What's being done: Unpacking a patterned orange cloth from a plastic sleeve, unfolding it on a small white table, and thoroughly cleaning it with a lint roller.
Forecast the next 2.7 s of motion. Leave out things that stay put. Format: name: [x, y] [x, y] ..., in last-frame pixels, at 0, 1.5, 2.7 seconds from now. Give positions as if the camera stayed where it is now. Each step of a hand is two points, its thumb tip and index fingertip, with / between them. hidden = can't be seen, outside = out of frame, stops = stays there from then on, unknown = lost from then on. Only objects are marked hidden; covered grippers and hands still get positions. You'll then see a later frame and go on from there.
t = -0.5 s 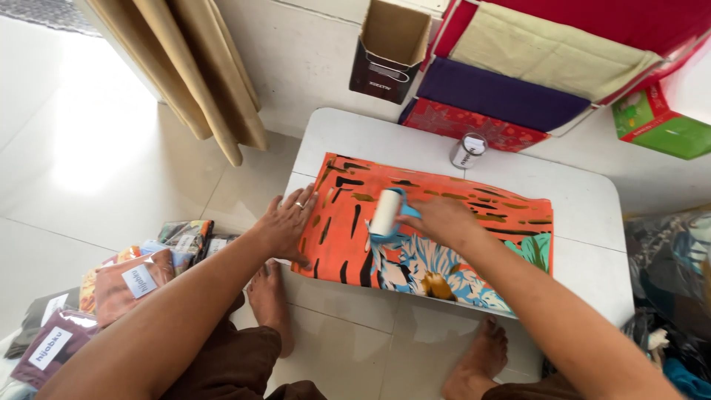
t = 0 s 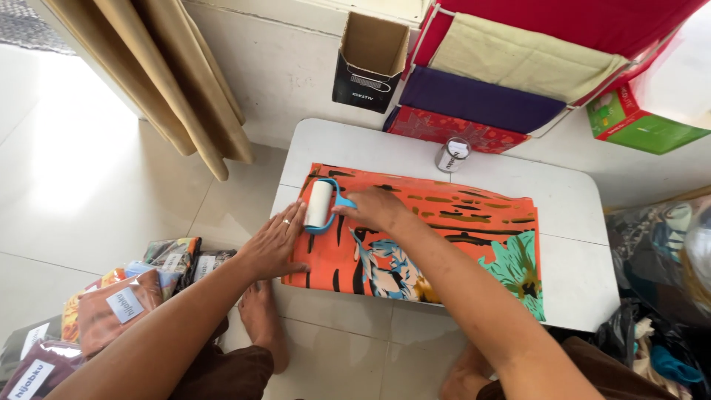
blue-handled lint roller: [323, 206] [362, 179] [506, 176]
left hand: [309, 270]/[302, 206] [328, 285]/[334, 250] [394, 302]/[406, 291]
right hand: [336, 207]/[350, 200] [369, 178]/[385, 174] [535, 189]/[553, 169]

